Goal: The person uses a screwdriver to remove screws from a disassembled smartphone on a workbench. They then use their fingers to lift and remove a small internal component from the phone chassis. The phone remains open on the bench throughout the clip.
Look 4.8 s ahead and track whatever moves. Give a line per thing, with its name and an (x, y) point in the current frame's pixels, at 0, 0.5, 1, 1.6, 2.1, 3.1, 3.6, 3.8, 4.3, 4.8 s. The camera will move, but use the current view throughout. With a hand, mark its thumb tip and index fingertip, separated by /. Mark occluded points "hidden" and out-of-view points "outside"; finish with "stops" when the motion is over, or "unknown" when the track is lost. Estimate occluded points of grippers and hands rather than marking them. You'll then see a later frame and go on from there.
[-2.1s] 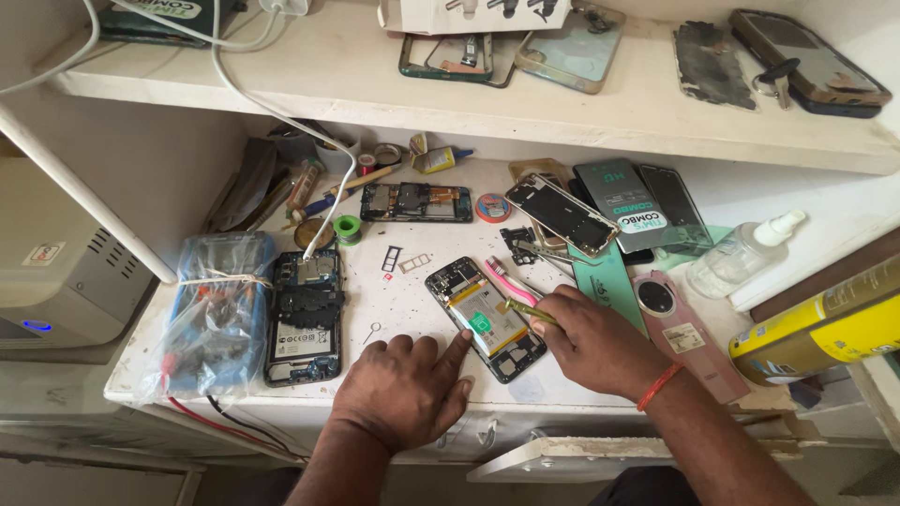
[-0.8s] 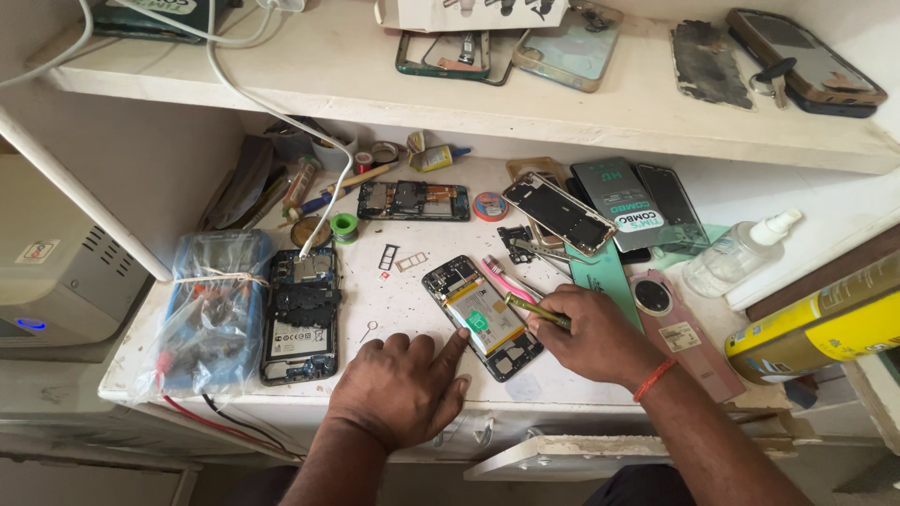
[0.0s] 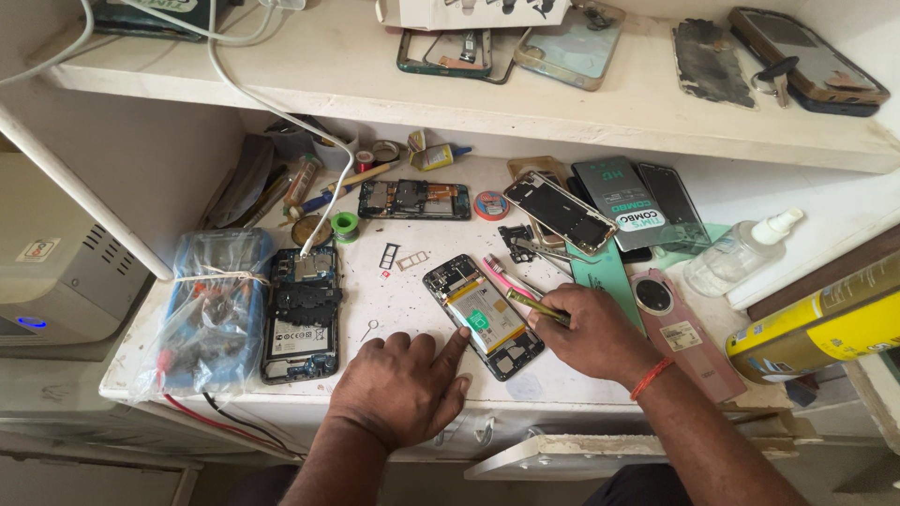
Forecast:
yellow-green precision screwdriver: (536, 306) (537, 306) (540, 303) (602, 306) (596, 319) (586, 322) (581, 315) (561, 303) (552, 294) (549, 293)
right hand: (532, 319)/(541, 324) (533, 325)/(543, 327) (535, 318)/(547, 325) (587, 307)/(644, 269) (581, 317)/(641, 282) (572, 320)/(623, 282) (559, 320)/(618, 268) (542, 313)/(573, 255) (536, 304)/(554, 257) (531, 298)/(540, 266)

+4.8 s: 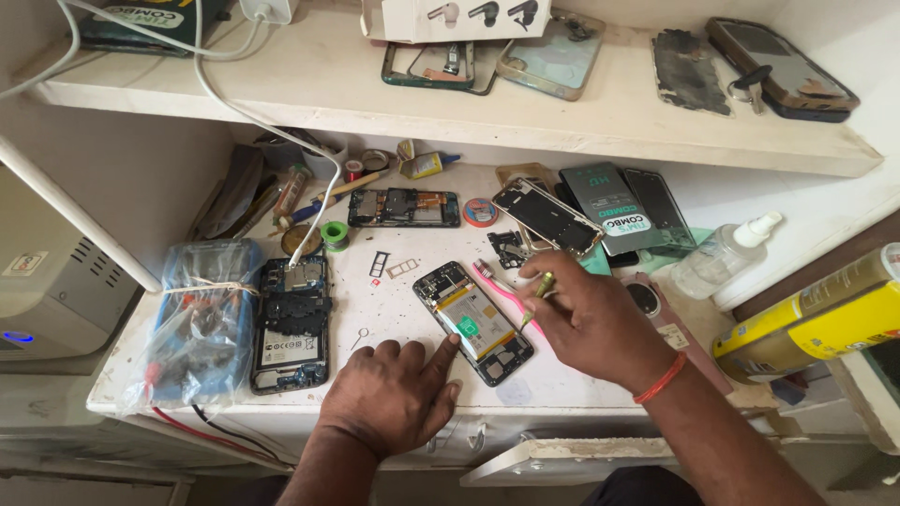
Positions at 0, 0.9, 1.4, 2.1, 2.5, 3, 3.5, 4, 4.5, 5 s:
yellow-green precision screwdriver: (537, 298) (533, 306) (535, 302) (530, 303) (537, 301) (486, 339) (469, 329) (468, 312) (465, 299) (506, 331)
right hand: (520, 303)/(528, 271) (515, 308)/(513, 277) (528, 319)/(534, 271) (531, 307)/(525, 282) (534, 311)/(527, 262) (467, 352)/(490, 337) (476, 342)/(455, 298) (508, 383)/(452, 307) (507, 365)/(457, 306) (506, 348)/(484, 332)

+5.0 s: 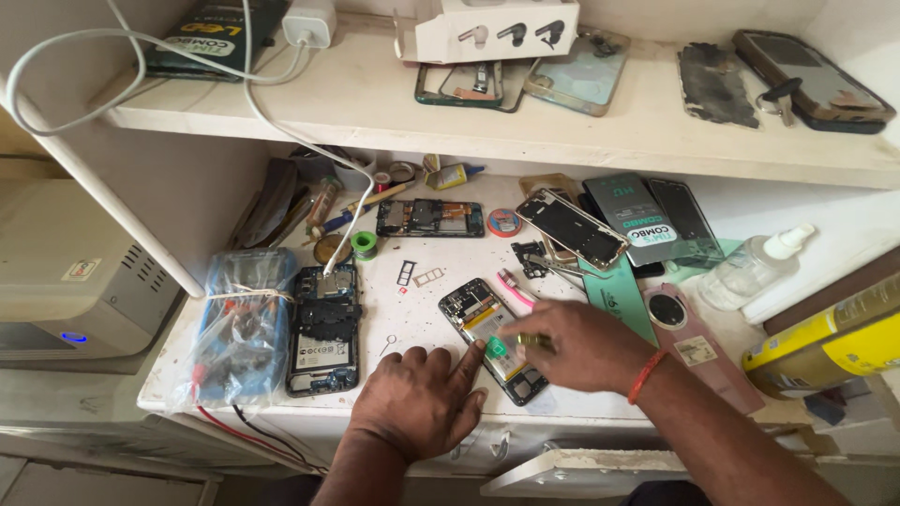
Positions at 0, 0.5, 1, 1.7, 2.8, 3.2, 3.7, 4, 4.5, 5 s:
yellow-green precision screwdriver: (529, 340) (512, 320) (498, 311) (491, 325) (490, 298) (539, 247) (480, 281) (542, 223) (478, 322) (525, 324)
right hand: (529, 357)/(507, 341) (518, 329)/(496, 304) (516, 322)/(491, 314) (505, 338)/(505, 326) (491, 304)/(487, 296) (528, 252)/(545, 253) (491, 289)/(486, 279) (538, 229)/(547, 224) (491, 331)/(459, 304) (497, 357)/(532, 330)

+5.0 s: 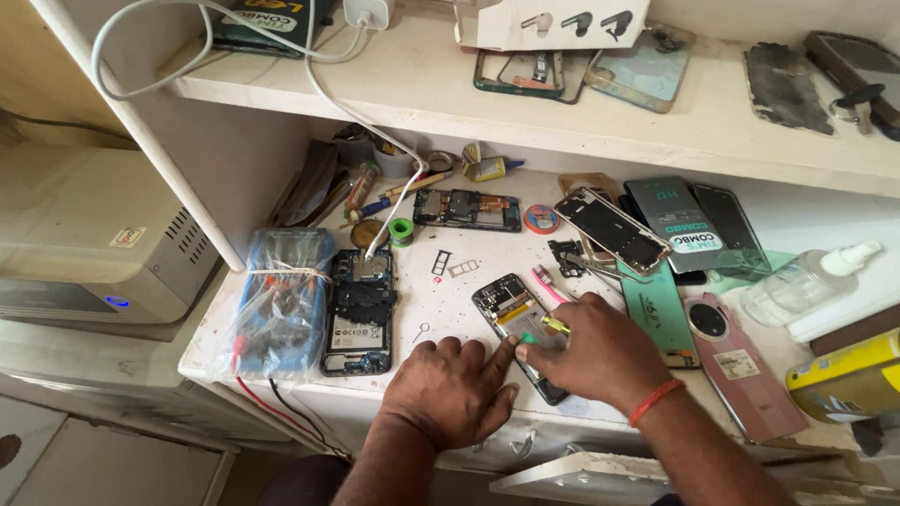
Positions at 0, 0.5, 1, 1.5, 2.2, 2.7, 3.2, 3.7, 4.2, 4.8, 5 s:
yellow-green precision screwdriver: (555, 325) (560, 304) (553, 328) (554, 322) (611, 305) (632, 340) (652, 362) (679, 499) (700, 454) (587, 337) (584, 340)
open smartphone with yellow-edged battery and green sticker: (527, 336) (534, 327) (528, 312) (533, 306) (564, 324) (579, 374) (596, 402) outside (638, 486) (553, 355) (553, 364)
left hand: (509, 394)/(508, 338) (508, 394)/(504, 336) (511, 394)/(490, 365) (510, 394)/(491, 367) (512, 395)/(497, 363) (505, 404)/(485, 374) (501, 396)/(477, 373) (501, 393)/(480, 365) (501, 393)/(478, 371) stops
right hand: (525, 356)/(561, 330) (529, 343)/(546, 324) (545, 339)/(544, 319) (558, 332)/(550, 314) (575, 339)/(561, 315) (598, 387)/(586, 312) (626, 431)/(592, 353) outside/(617, 475) (647, 494)/(634, 454) (550, 356)/(553, 344) (552, 363)/(537, 306)

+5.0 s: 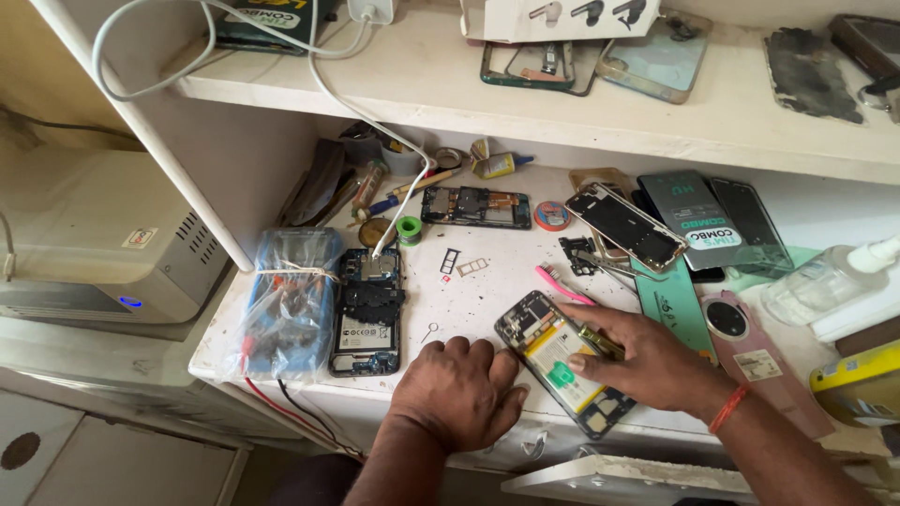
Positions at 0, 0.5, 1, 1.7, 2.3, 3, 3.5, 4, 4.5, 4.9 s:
yellow-green precision screwdriver: (596, 340) (593, 325) (568, 330) (541, 331) (589, 329) (566, 334) (547, 332) (573, 312) (552, 303) (547, 305)
left hand: (519, 394)/(491, 373) (518, 394)/(490, 366) (519, 393)/(497, 360) (521, 393)/(504, 343) (523, 391)/(505, 340) (524, 391)/(511, 331) stops
right hand: (564, 363)/(548, 305) (567, 352)/(582, 315) (570, 345)/(543, 315) (568, 333)/(555, 328) (585, 339)/(556, 315) (574, 341)/(546, 315) (571, 333)/(565, 332) (566, 325)/(542, 300) (557, 320)/(518, 288) (560, 322)/(515, 298)

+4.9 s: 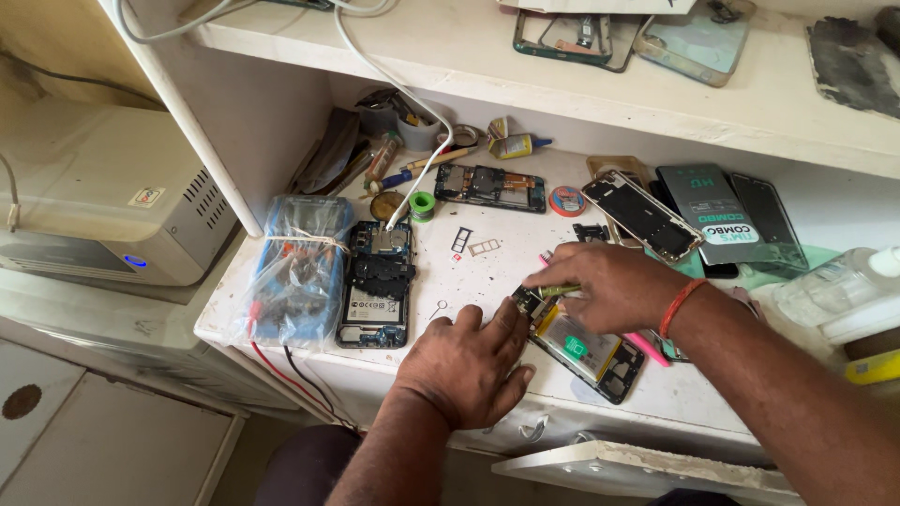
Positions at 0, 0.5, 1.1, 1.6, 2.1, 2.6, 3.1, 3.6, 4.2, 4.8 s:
yellow-green precision screwdriver: (555, 292) (553, 320) (552, 311) (592, 288) (581, 297) (581, 332) (583, 334) (586, 333) (578, 320) (575, 327)
right hand: (567, 310)/(523, 283) (577, 327)/(542, 310) (568, 321)/(521, 291) (580, 296)/(556, 282) (574, 313)/(563, 296) (571, 343)/(552, 304) (560, 359)/(556, 300) (566, 356)/(559, 302) (595, 322)/(556, 304) (593, 331)/(556, 306)

